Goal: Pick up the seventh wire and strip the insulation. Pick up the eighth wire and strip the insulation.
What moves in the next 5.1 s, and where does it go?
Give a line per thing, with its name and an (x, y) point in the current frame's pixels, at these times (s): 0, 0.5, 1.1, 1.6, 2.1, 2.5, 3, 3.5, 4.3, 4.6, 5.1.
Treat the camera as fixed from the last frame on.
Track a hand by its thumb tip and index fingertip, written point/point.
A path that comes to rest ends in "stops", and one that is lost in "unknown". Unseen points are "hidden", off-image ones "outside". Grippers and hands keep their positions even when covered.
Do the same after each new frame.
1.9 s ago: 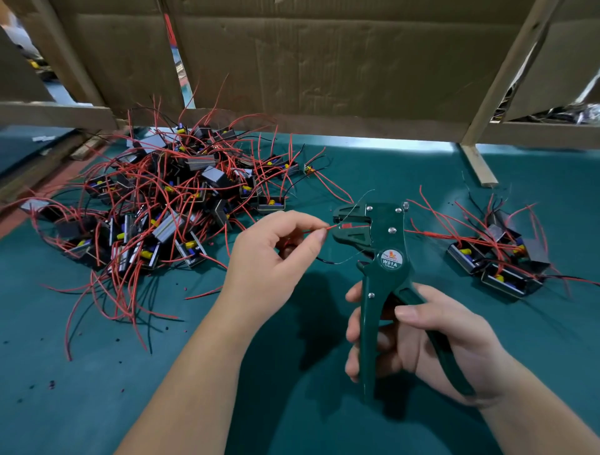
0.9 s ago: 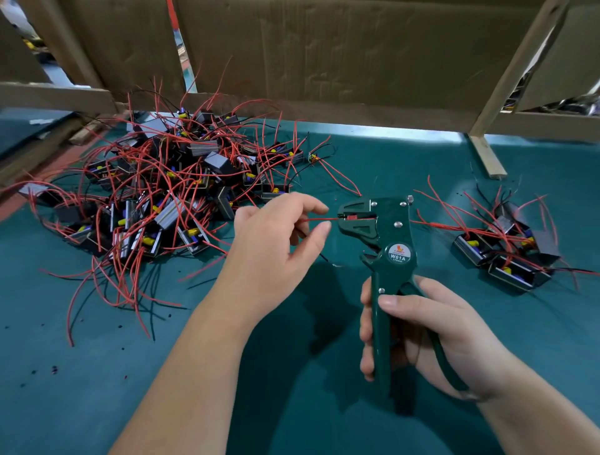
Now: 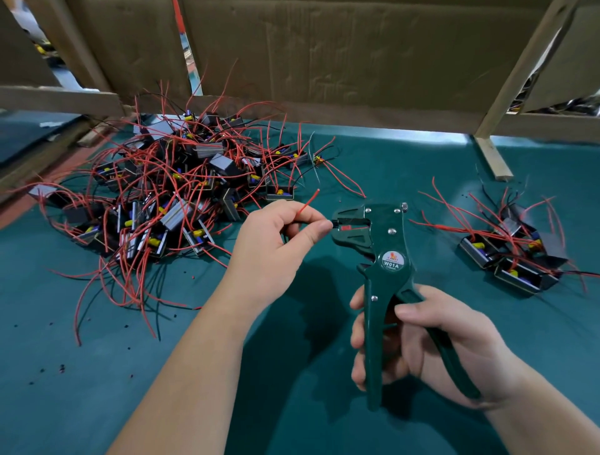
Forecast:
green wire stripper: (389, 272) (390, 274) (417, 250) (390, 258) (487, 232) (445, 239) (442, 241) (430, 244) (401, 265) stops
small black module with wires: hidden hidden (313, 259) (353, 241) (417, 230) (479, 219) stops
small black module with wires: (230, 204) (230, 204) (230, 204) (230, 204) (230, 204) (226, 200) (236, 173) (323, 256) (314, 274) hidden hidden
left hand: (329, 222)/(328, 227) (326, 222)/(325, 229) (307, 207)/(329, 199) (295, 184)/(367, 197) (248, 231)/(236, 204) (236, 221)/(242, 213) (264, 199)/(255, 175) (319, 200)/(325, 228) (335, 215)/(339, 224) (334, 218)/(336, 225) (335, 220)/(338, 224)
right hand: (397, 326)/(348, 309) (389, 327)/(351, 310) (399, 293)/(365, 269) (383, 316)/(346, 273) (450, 256)/(449, 239) (426, 273)/(401, 246) (425, 275)/(396, 247) (415, 283)/(382, 250) (404, 320)/(356, 293) (407, 319)/(358, 295) (402, 320)/(360, 301)

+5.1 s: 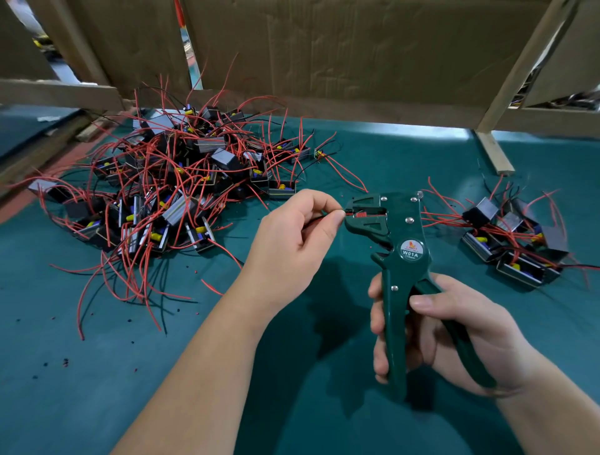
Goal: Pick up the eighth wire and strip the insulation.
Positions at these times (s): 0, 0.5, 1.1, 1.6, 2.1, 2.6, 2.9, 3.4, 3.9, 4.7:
green wire stripper: (407, 262) (408, 263) (411, 257) (396, 259) (393, 263) (397, 266) (397, 266) (413, 252) (376, 266) (507, 217)
small black module with wires: hidden hidden (319, 268) hidden hidden hidden hidden hidden (334, 250) hidden
left hand: (339, 213)/(342, 217) (339, 220)/(340, 227) (325, 206)/(324, 217) (319, 205)/(320, 214) (324, 219)/(329, 202) (328, 221)/(320, 210) (333, 223)/(318, 213) (317, 230)/(332, 212) (314, 212)/(312, 187) (253, 222)/(239, 193)
right hand: (408, 312)/(365, 293) (420, 315)/(370, 297) (399, 282)/(384, 292) (407, 306)/(349, 282) (405, 305)/(346, 288) (409, 313)/(354, 299) (408, 308)/(359, 297) (419, 273)/(374, 275) (370, 330)/(324, 281) (469, 250)/(469, 225)

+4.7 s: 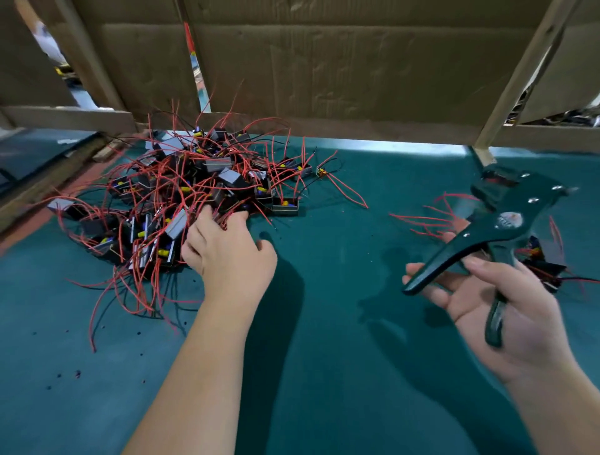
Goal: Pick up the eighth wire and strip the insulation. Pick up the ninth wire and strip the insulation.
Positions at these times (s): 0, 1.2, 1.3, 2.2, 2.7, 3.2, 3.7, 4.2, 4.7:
green wire stripper: (497, 233) (468, 238) (468, 239) (453, 245) (443, 249) (461, 245) (469, 241) (457, 257) (413, 276)
small black module with wires: hidden hidden hidden hidden (398, 236) (407, 227) (326, 232) hidden hidden
left hand: (258, 238)/(244, 210) (220, 187)/(220, 157) (212, 185)/(225, 161) unknown
right hand: (462, 264)/(462, 240) (438, 277)/(422, 239) (438, 278)/(420, 239) unknown

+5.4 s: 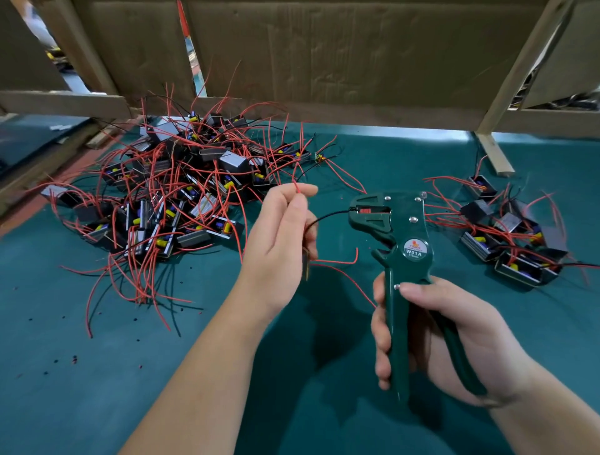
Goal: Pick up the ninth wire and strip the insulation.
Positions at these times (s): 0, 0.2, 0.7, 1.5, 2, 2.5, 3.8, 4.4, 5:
green wire stripper: (409, 261) (407, 255) (395, 264) (398, 267) (397, 270) (400, 271) (389, 257) (411, 245) (440, 230)
small black module with wires: (306, 264) hidden hidden hidden hidden hidden (348, 253) (353, 239) (395, 225)
left hand: (303, 199)/(317, 197) (308, 210)/(322, 218) (332, 218)/(340, 218) (328, 223)/(331, 227) (330, 223)/(331, 234) (331, 214)/(334, 224) (328, 222)/(341, 222) (315, 211)/(323, 207) (365, 251)/(379, 248)
right hand: (408, 300)/(378, 302) (411, 275)/(374, 288) (414, 292)/(347, 295) (409, 304)/(363, 305) (404, 312)/(359, 307) (410, 321)/(363, 310) (386, 323)/(342, 280) (422, 294)/(342, 239) (447, 280)/(371, 226)

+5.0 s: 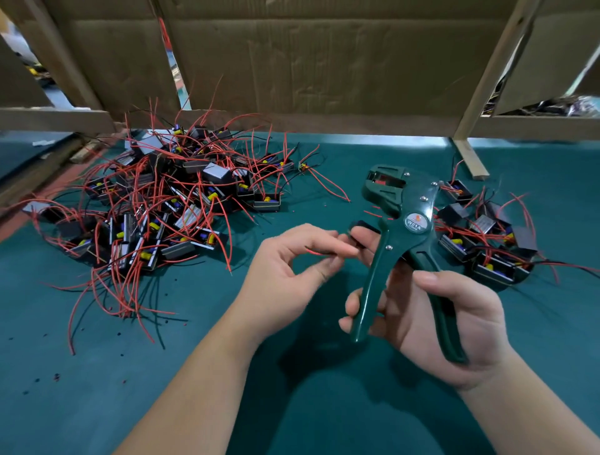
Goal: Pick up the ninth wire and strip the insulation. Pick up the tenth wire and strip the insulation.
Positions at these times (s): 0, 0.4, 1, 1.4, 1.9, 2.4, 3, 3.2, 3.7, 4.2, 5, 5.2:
green wire stripper: (409, 235) (457, 213) (486, 211) (440, 226) (440, 233) (488, 222) (435, 232) (424, 236) (416, 239) (376, 262) (377, 270) (379, 271)
small black module with wires: (364, 232) (409, 253) (471, 283) (510, 302) stops
small black module with wires: (204, 239) (204, 239) (257, 213) (305, 241) (302, 255) (300, 266) (298, 259) (298, 257) hidden hidden (273, 247) (274, 247)
left hand: (343, 257)/(356, 254) (293, 258)/(300, 219) (246, 236)/(257, 191) (296, 255)/(315, 231) (320, 261)/(311, 199) (292, 253)/(294, 236) (319, 250)/(312, 224) (309, 250)/(310, 249) (281, 241)/(284, 217) (319, 241)/(329, 239) (314, 227)/(320, 227) (314, 227)/(318, 229)
right hand: (415, 282)/(347, 233) (413, 260)/(411, 226) (428, 250)/(439, 231) (407, 270)/(388, 236) (407, 261)/(401, 238) (449, 244)/(451, 230) (411, 258)/(395, 236) (405, 268)/(383, 240) (401, 273)/(374, 245) (381, 305)/(334, 284) (376, 315)/(343, 298) (375, 319)/(345, 298)

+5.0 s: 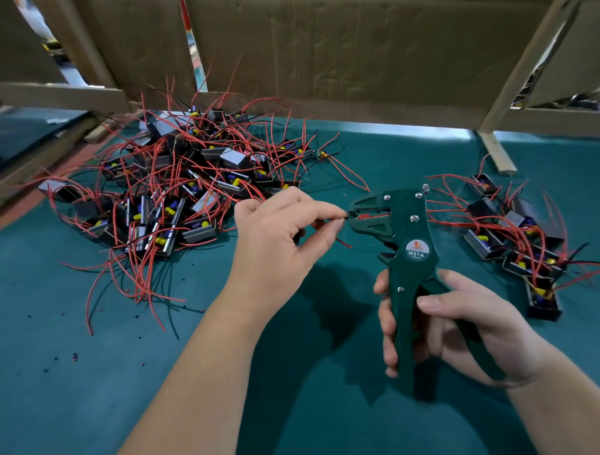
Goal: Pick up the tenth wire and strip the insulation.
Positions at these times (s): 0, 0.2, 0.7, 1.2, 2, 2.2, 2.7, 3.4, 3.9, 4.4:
green wire stripper: (412, 263) (413, 264) (415, 265) (416, 266) (410, 257) (450, 238) (397, 267) (400, 267) (438, 241) (371, 275)
left hand: (343, 216)/(349, 216) (343, 216)/(346, 218) (343, 214)/(347, 216) (343, 213)/(347, 214) (338, 225)/(341, 231) (333, 220)/(336, 226) (336, 215)/(339, 212) (336, 217)/(340, 215) (319, 219)/(343, 203) (345, 240)/(355, 216)
right hand: (414, 310)/(371, 291) (412, 314)/(373, 290) (409, 312)/(375, 293) (414, 313)/(375, 295) (383, 284)/(380, 290) (437, 255)/(402, 252) (402, 309)/(351, 292) (399, 317)/(360, 296) (420, 261)/(386, 250) (365, 334)/(342, 287)

